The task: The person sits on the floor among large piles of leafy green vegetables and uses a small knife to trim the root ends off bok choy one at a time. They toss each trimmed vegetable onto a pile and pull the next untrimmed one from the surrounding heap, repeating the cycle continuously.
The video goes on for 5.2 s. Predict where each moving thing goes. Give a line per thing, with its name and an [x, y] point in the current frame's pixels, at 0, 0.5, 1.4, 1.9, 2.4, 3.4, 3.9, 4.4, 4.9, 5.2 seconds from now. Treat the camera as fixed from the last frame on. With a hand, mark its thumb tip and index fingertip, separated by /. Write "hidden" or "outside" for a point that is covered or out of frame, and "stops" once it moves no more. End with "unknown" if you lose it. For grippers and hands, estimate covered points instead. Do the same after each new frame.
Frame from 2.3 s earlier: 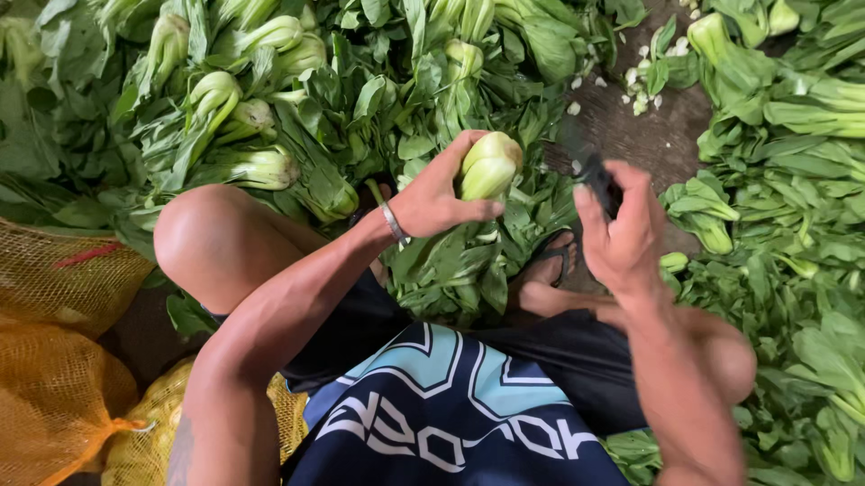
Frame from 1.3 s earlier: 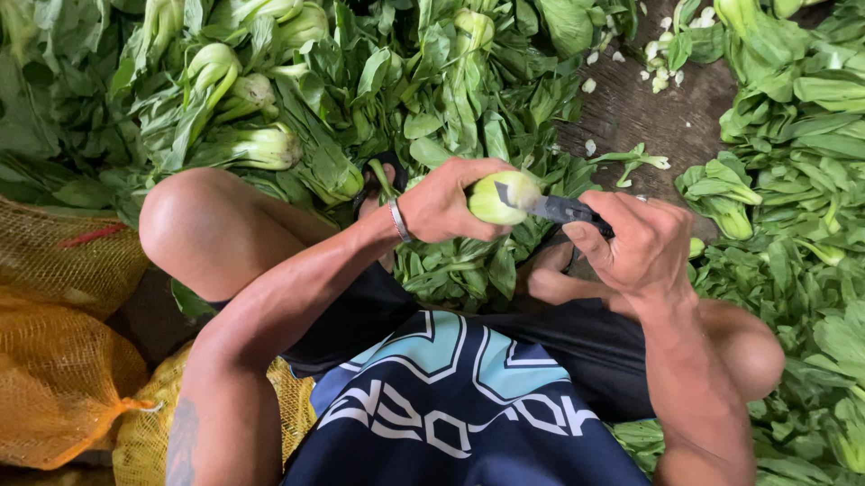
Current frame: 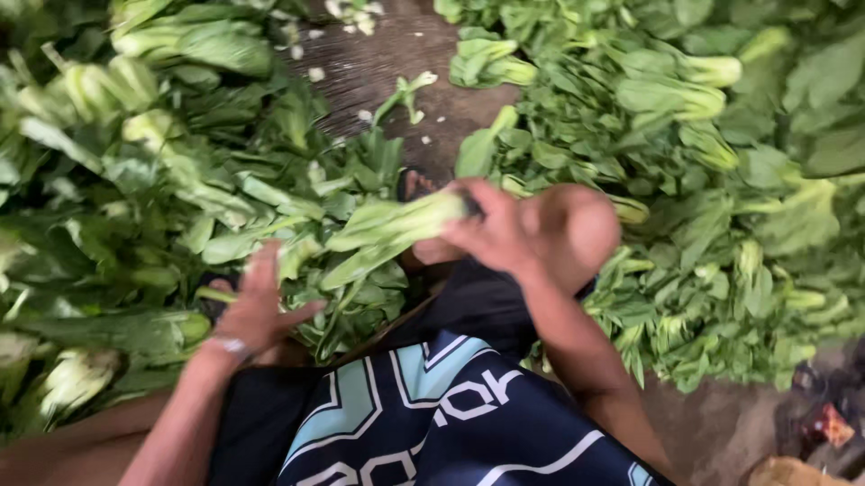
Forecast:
small black-handled knife: [469, 205] [645, 175] [447, 93] [227, 234] [282, 215] [299, 232] [381, 189] [284, 239] [277, 225] [265, 200]
thick bok choy with brownish root: [74, 381] [39, 377] outside [171, 166] [241, 197] [260, 227] [303, 248] [285, 260] [286, 253] [291, 237]
left hand: [319, 310]/[269, 239] [57, 357]/[21, 354] [15, 374]/outside [218, 223]/[79, 149] [279, 232]/[190, 180] [290, 256]/[212, 219] [328, 281]/[265, 218] [305, 278]/[265, 235] [288, 269]/[245, 235] [283, 277]/[254, 259]
right hand: [462, 220]/[467, 181] [689, 150]/[683, 123] [418, 107]/[410, 90] [250, 248]/[250, 190] [299, 220]/[306, 182] [310, 238]/[323, 201] [360, 219]/[348, 171] [319, 257]/[302, 214] [310, 289]/[292, 213] [302, 261]/[301, 197]

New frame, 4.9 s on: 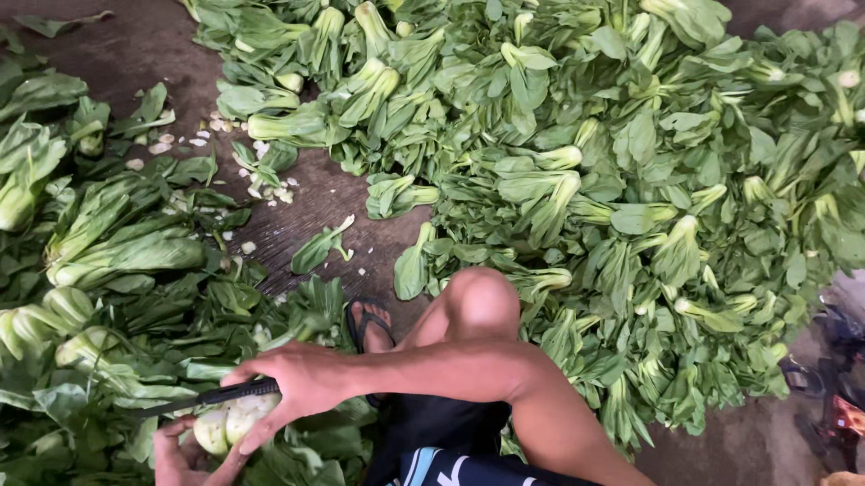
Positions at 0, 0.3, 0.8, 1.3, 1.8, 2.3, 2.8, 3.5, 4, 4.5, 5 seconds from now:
small black-handled knife: [214, 397] [197, 377] [211, 464] [198, 437] [235, 377] [236, 408] [245, 396] [276, 363] [259, 299] [280, 336] [288, 308]
thick bok choy with brownish root: [235, 423] [229, 405] [253, 454] [239, 446] [214, 397] [230, 389] [242, 396] [274, 379] [299, 364] [341, 364] [339, 358]
left hand: [243, 439]/[193, 418] [231, 449]/[199, 439] outside/[241, 388] [273, 471]/[257, 413] [253, 414]/[185, 389] [253, 414]/[168, 399] [267, 417]/[182, 399] [297, 411]/[211, 385] [238, 385]/[234, 353] [225, 398]/[247, 381] [256, 403]/[203, 339]
right hand: [254, 451]/[230, 380] [241, 425]/[235, 363] [277, 476]/[235, 422] [270, 470]/[222, 426] [253, 407]/[247, 360] [254, 414]/[266, 374] [253, 405]/[272, 370] [280, 416]/[265, 357] [283, 365]/[256, 330] [325, 386]/[276, 365] [328, 371]/[274, 334]

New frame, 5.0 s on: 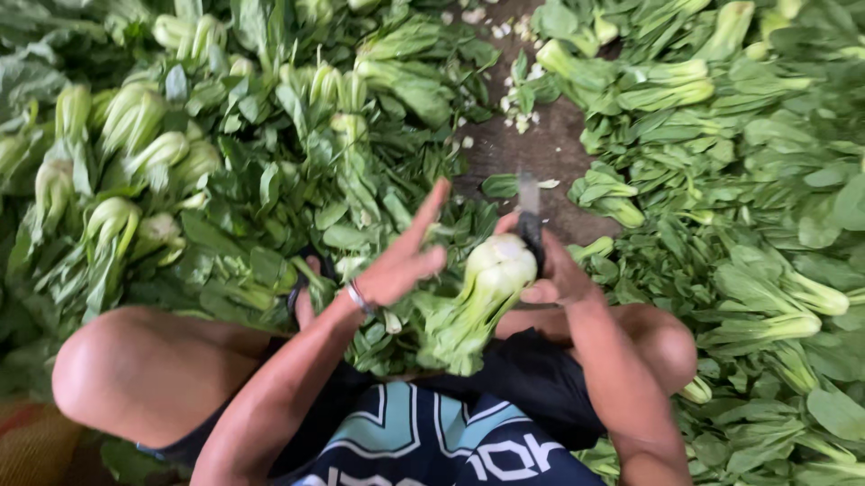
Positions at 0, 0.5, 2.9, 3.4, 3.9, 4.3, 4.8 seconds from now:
small black-handled knife: [528, 223] [457, 226] outside outside [744, 211] [616, 179] [502, 204]
thick bok choy with brownish root: [487, 283] [408, 223] outside outside hidden hidden hidden
bok choy with splayed stalks: hidden hidden hidden hidden hidden [215, 257] [382, 189]
left hand: [450, 268]/[441, 191] [442, 251]/[420, 209] unknown
right hand: [520, 294]/[496, 232] [470, 246]/[483, 220] outside outside [715, 220]/[732, 187] [593, 208]/[588, 171] [481, 239]/[486, 234]

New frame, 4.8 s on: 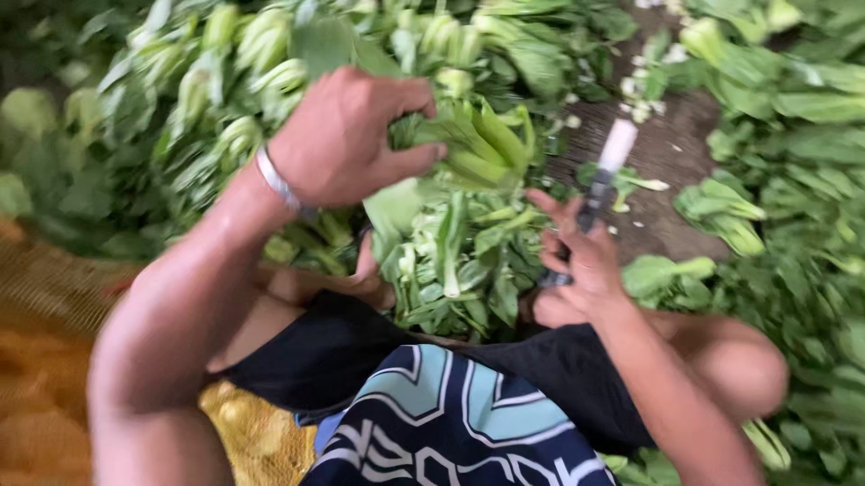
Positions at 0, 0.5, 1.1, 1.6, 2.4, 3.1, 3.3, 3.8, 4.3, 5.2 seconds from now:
small black-handled knife: [597, 192] [634, 171] [592, 207] [594, 217] [577, 197] [543, 242] [541, 245] [550, 252] [574, 231] [573, 257]
bok choy with splayed stalks: [473, 146] [556, 201] [538, 231] [555, 254] [538, 232] [514, 214] [515, 219] [516, 233] [493, 269] [496, 248]
left hand: [436, 156]/[418, 122] [498, 281]/[498, 242] [516, 251]/[561, 180] [513, 211]/[525, 212] [549, 270]/[522, 209] [526, 254]/[498, 190] [527, 257]/[501, 195] [523, 268]/[511, 224] [496, 302]/[505, 238] [489, 286]/[505, 222]
right hand: [564, 225]/[570, 221] [607, 208]/[583, 202] [532, 251]/[572, 210] [569, 281]/[575, 228] [559, 218]/[569, 220] [547, 259]/[577, 257] [546, 258]/[580, 262] [556, 261]/[580, 253] [580, 242]/[601, 254] [546, 278]/[563, 254]

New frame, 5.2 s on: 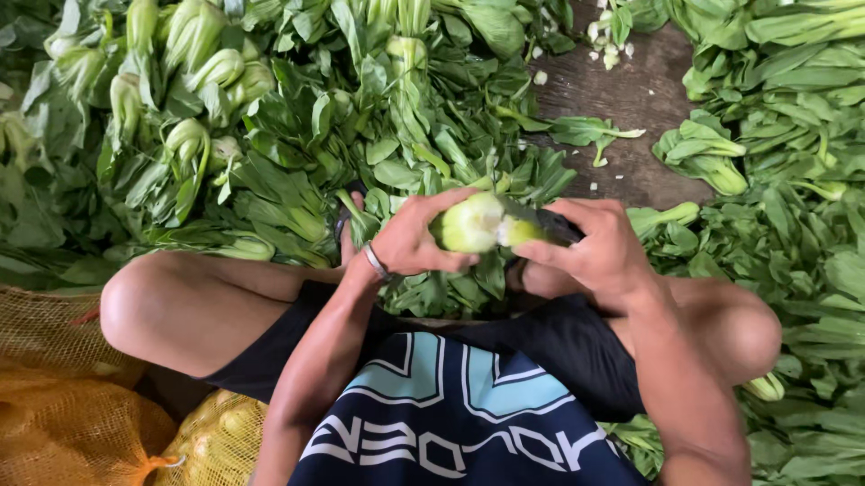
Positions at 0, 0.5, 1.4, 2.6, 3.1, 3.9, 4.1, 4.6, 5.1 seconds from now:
small black-handled knife: [551, 223] [499, 243] hidden [832, 163] [785, 134] [537, 153] [485, 168] [548, 168] [489, 193]
bok choy with curved stalks: [186, 149] [186, 149] [186, 149] hidden hidden [365, 151] [418, 181] [464, 179] [460, 158]
right hand: [526, 249]/[541, 220] [505, 262]/[542, 243] [502, 254]/[514, 212] [795, 157]/[790, 131] [729, 143]/[727, 124] [503, 184]/[498, 164] [451, 220]/[478, 149] [502, 190]/[523, 148] [498, 213]/[513, 181]

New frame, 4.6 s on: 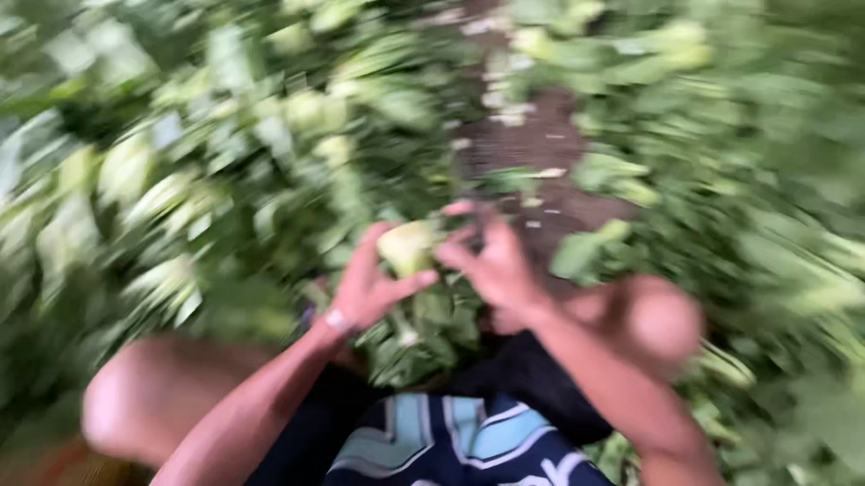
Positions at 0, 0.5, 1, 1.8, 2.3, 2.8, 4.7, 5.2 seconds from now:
small black-handled knife: [477, 227] [430, 261] [439, 266] [512, 210] [449, 250] [552, 220] hidden [534, 201]
bok choy with curved stalks: [408, 251] [400, 236] [411, 249] [400, 279] [424, 272] [470, 261] hidden hidden
long bok choy with dark leaves: hidden hidden hidden hidden hidden hidden [494, 163] [467, 234]
left hand: [428, 280]/[397, 226] [408, 263]/[394, 210] [422, 281]/[421, 244] [415, 306]/[422, 265] [431, 304]/[428, 241] [367, 331]/[364, 289] [446, 209]/[445, 187] [469, 289]/[471, 218]
right hand: [443, 254]/[452, 214] [441, 277]/[448, 246] [447, 276]/[462, 255] [510, 222]/[520, 208] [431, 294]/[438, 247] [539, 233]/[550, 230] [561, 157]/[546, 165] [488, 252]/[495, 221]

